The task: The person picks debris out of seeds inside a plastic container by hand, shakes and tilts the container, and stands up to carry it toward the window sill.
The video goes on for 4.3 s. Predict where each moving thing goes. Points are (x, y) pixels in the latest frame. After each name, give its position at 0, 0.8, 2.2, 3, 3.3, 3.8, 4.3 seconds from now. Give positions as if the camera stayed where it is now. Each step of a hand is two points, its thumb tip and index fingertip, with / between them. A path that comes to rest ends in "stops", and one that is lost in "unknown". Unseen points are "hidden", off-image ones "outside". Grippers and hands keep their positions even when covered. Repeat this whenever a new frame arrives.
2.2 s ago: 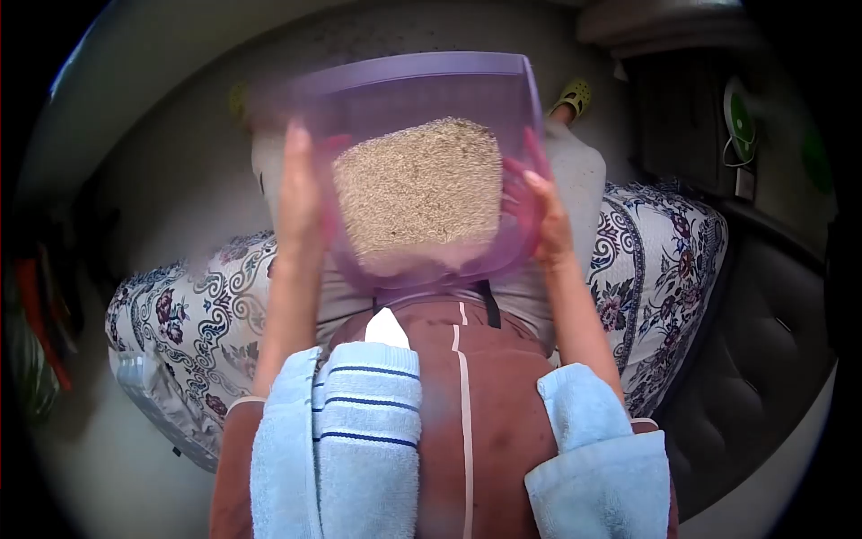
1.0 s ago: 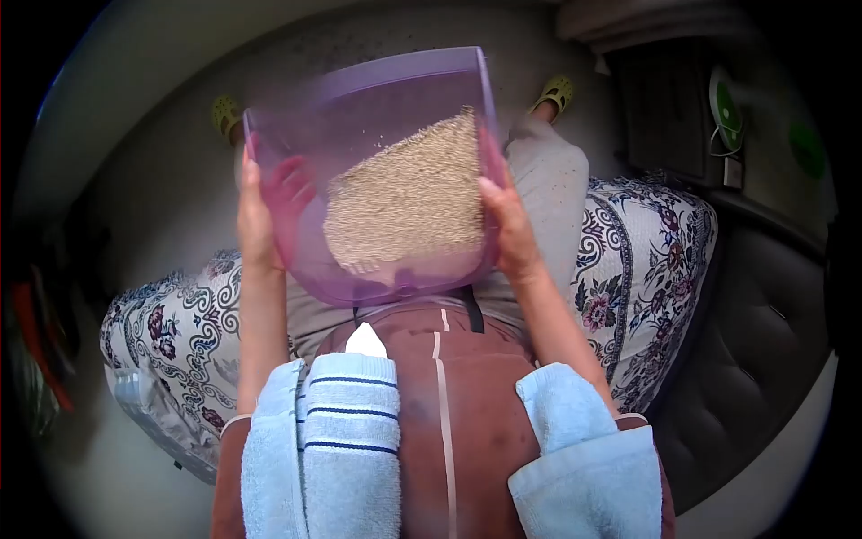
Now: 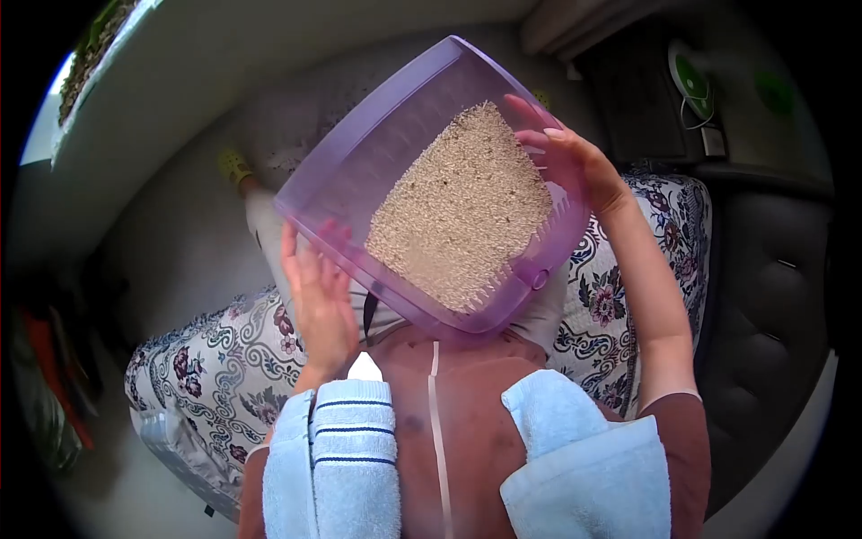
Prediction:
translucent purple plastic container of seeds: (442, 191) (480, 281) (481, 269) (511, 288) (492, 278) (466, 261) (481, 276)
left hand: (304, 249)/(281, 218) (455, 196)/(461, 188) (448, 201)/(457, 191) (477, 213)/(475, 205) (468, 208)/(462, 208) (400, 182)/(410, 159) (517, 276)/(525, 267)
right hand: (546, 132)/(506, 106) (568, 208)/(509, 153) (556, 190)/(504, 163) (584, 215)/(523, 168) (557, 200)/(502, 173) (530, 182)/(486, 159) (546, 193)/(504, 174)

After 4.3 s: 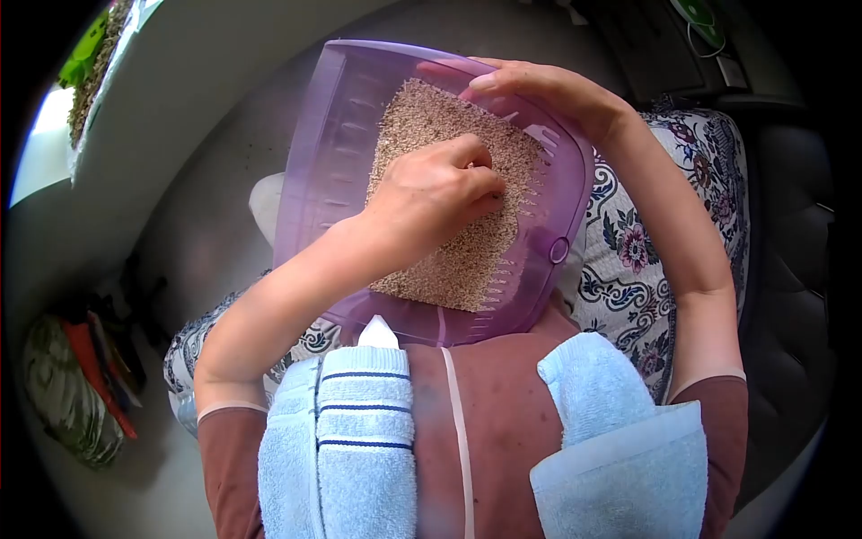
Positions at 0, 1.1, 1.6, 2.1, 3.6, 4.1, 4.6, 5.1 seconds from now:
translucent purple plastic container of seeds: (431, 197) (422, 198) (422, 198) (430, 202) (404, 139) (197, 52) (205, 297) (103, 316)
left hand: (490, 200)/(496, 188) (282, 146)/(283, 118) (404, 203)/(403, 189) (396, 205)/(382, 200) (340, 99)/(339, 87) (192, 173)/(197, 151) (161, 359)/(176, 281) (97, 380)/(87, 322)
right hand: (478, 86)/(445, 87) (479, 92)/(447, 82) (477, 93)/(442, 82) (481, 92)/(448, 85) (439, 60)/(415, 72) unknown

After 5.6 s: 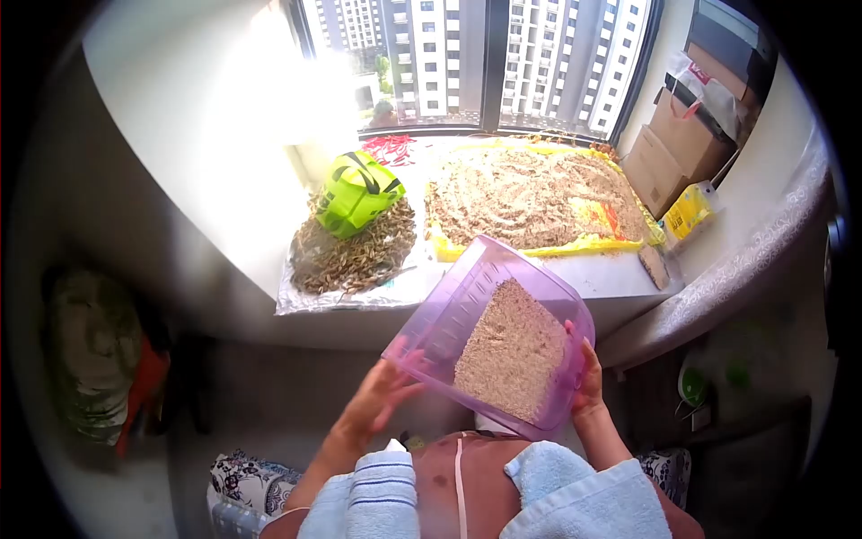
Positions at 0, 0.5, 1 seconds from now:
translucent purple plastic container of seeds: (496, 337) (578, 228) (578, 230)
left hand: (388, 360)/(405, 341) (622, 93)/(623, 107) (648, 151)/(638, 159)
right hand: (584, 341)/(563, 324) (641, 229)/(622, 219) (641, 235)/(627, 227)

